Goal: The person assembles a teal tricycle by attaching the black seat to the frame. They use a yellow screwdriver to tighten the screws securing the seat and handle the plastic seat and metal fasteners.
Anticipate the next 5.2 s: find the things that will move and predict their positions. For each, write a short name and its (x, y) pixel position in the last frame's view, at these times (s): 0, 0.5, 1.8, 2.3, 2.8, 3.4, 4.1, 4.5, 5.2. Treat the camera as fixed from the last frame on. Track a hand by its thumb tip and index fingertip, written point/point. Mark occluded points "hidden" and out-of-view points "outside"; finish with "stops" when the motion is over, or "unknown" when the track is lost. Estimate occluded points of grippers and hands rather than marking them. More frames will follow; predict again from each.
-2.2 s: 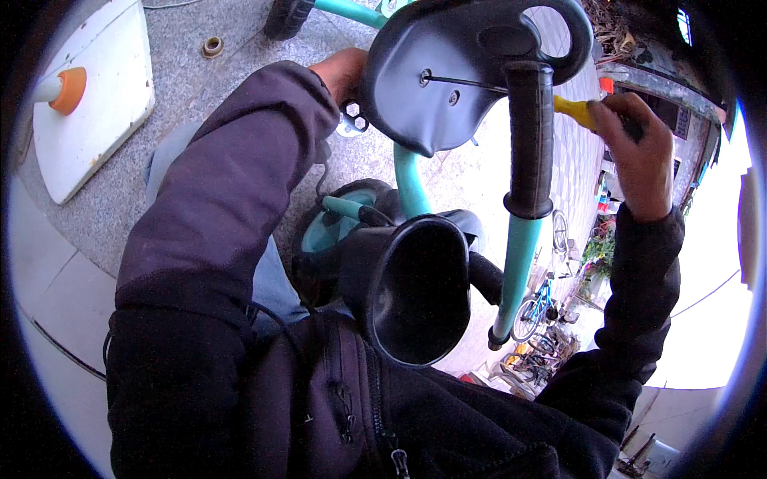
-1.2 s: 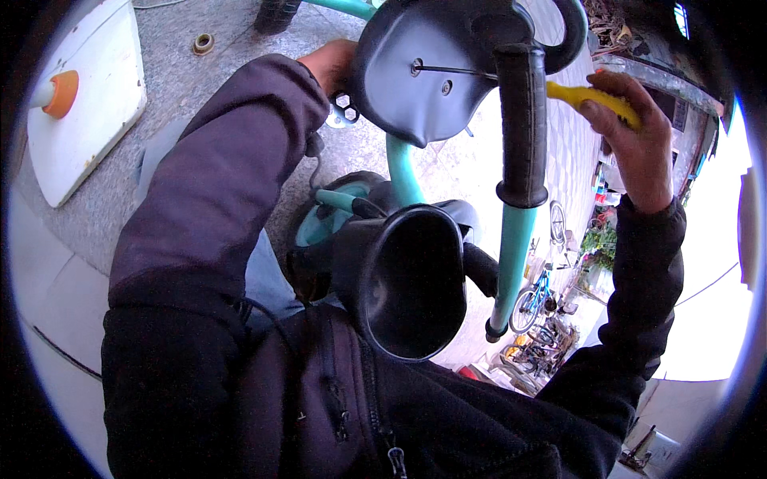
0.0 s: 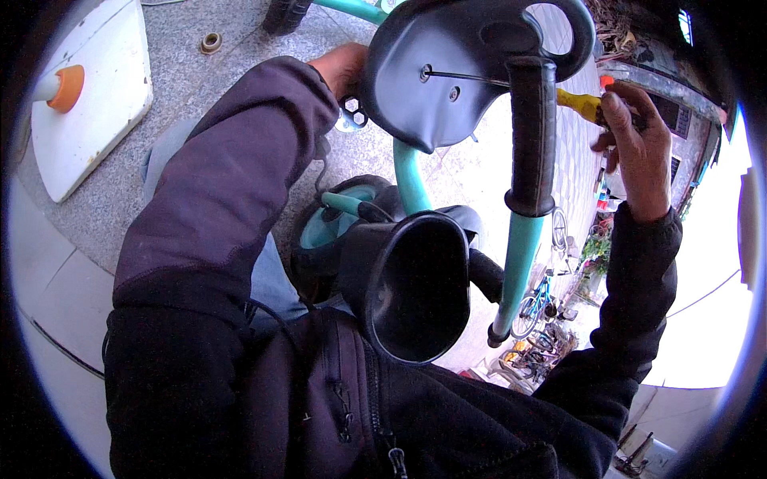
yellow-handled screwdriver: (568, 99) (571, 102) (569, 89) (568, 86) stops
right hand: (604, 100)/(605, 98) (607, 101)/(605, 100) (604, 86)/(609, 82) (604, 86)/(614, 73) (609, 76)/(611, 78) (605, 85)/(612, 83) (596, 99)/(620, 61) (603, 88)/(618, 66) (614, 84)/(614, 66)

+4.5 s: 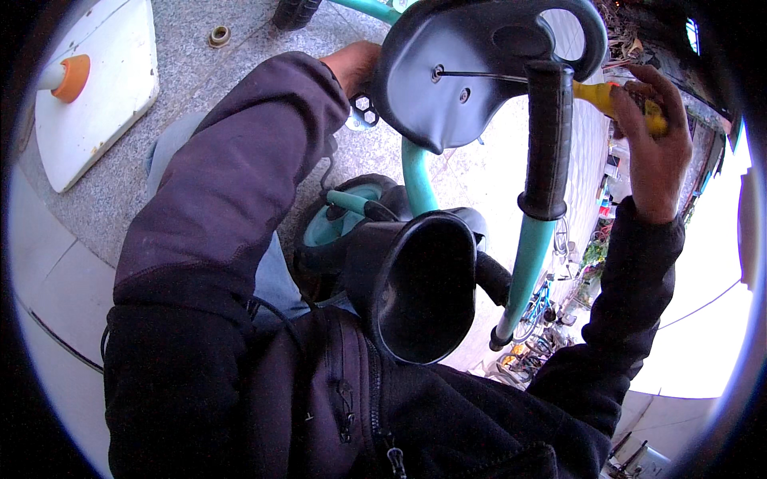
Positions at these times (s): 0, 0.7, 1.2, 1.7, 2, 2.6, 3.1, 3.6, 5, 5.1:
right hand: (614, 96)/(629, 74) (625, 93)/(626, 75) (626, 100)/(627, 78) (618, 106)/(633, 75) (617, 100)/(629, 80) (628, 82)/(627, 79) (621, 96)/(621, 81) (620, 92)/(621, 88) (620, 84)/(625, 78) (619, 84)/(624, 79)

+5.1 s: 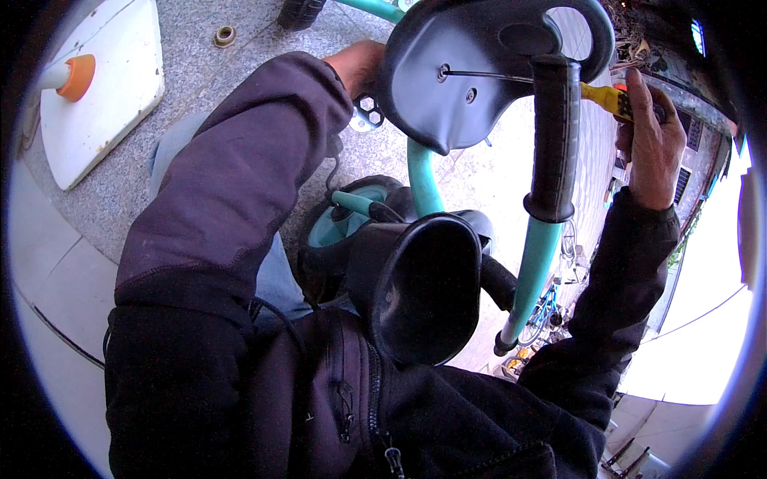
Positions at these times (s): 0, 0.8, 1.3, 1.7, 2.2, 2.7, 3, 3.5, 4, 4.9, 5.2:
yellow-handled screwdriver: (590, 92) (592, 82) (591, 89) (594, 93) (516, 219) (481, 150) (470, 141) (463, 140) stops
flat metal multi-hole wrench: (369, 109) (369, 108) (369, 108) (370, 108) (357, 105) (361, 108) (359, 102) (357, 100) (355, 97) (354, 67) (325, 50)
left hand: (407, 63)/(415, 66) (408, 62)/(415, 69) (406, 60)/(416, 66) (405, 60)/(414, 68) (409, 66)/(415, 66) (411, 65)/(416, 70) (409, 64)/(413, 67) (408, 61)/(412, 65) (404, 66)/(407, 64) (380, 42)/(377, 36) (344, 15)/(351, 6)
right hand: (626, 82)/(632, 78) (629, 102)/(636, 71) (632, 104)/(648, 59) (651, 107)/(665, 74) (518, 99)/(516, 82) (453, 87)/(456, 70) (448, 78)/(449, 68) (451, 78)/(451, 69) (448, 75)/(449, 68) (452, 79)/(457, 76) (441, 80)/(443, 69)

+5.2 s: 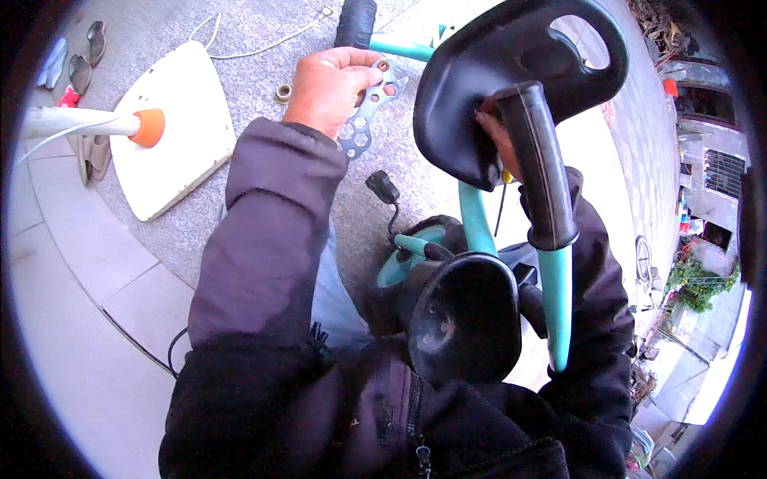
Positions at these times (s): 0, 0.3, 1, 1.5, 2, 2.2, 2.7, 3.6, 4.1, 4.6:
yellow-handled screwdriver: (507, 177) (504, 179) (497, 185) (491, 192) (502, 193) (501, 192) (512, 237) (554, 179) (496, 121) hidden
flat metal multi-hole wrench: (369, 108) (369, 103) (406, 90) (430, 88) (448, 104) (449, 105) (466, 100) (425, 89) (405, 74) hidden
left hand: (378, 74)/(383, 63) (381, 69)/(385, 59) (402, 50)/(410, 38) (419, 48)/(430, 35) (423, 48)/(431, 43) (411, 48)/(425, 47) (415, 45)/(437, 47) (395, 45)/(407, 51) (377, 49)/(382, 56) (357, 90)/(365, 88)
right hand: (482, 119)/(484, 108) (483, 120)/(483, 113) (483, 121)/(481, 111) (441, 123)/(439, 123) (462, 124)/(461, 123) (471, 122)/(461, 120) (489, 113)/(472, 113) (520, 103)/(522, 103) (481, 122)/(483, 113) (472, 112)/(472, 99)

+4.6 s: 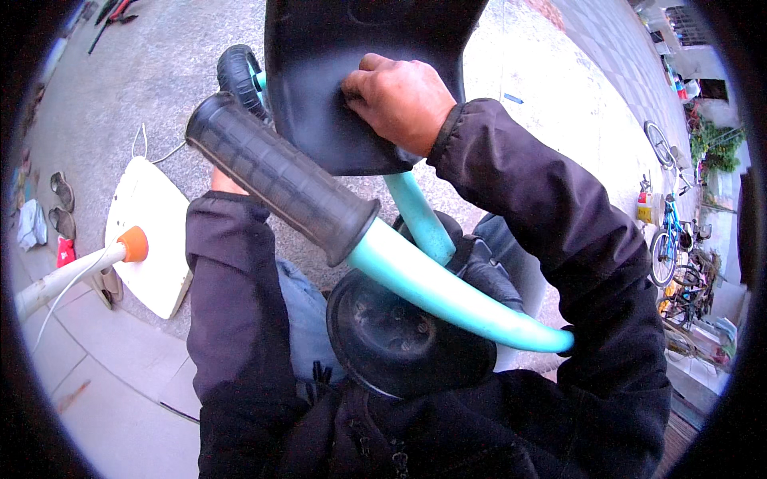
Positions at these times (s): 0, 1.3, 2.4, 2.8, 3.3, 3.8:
yellow-handled screwdriver: hidden (482, 211) (422, 100) (389, 51) (501, 146) (478, 170)
flat metal multi-hole wrench: hidden (289, 188) (291, 180) (286, 180) (239, 159) (267, 162)
long rusty bolt: (352, 100) (352, 100) (357, 86) (360, 80) (451, 74) (419, 116)
left hand: (262, 137)/(272, 129) (285, 128)/(309, 117) (312, 145)/(313, 124) (288, 134)/(299, 122) (220, 128)/(246, 132) (254, 128)/(273, 122)
right hand: (361, 100)/(356, 87) (386, 85)/(392, 80) (352, 100)/(346, 84) (366, 64)/(372, 51) (477, 68)/(456, 58) (438, 108)/(426, 105)

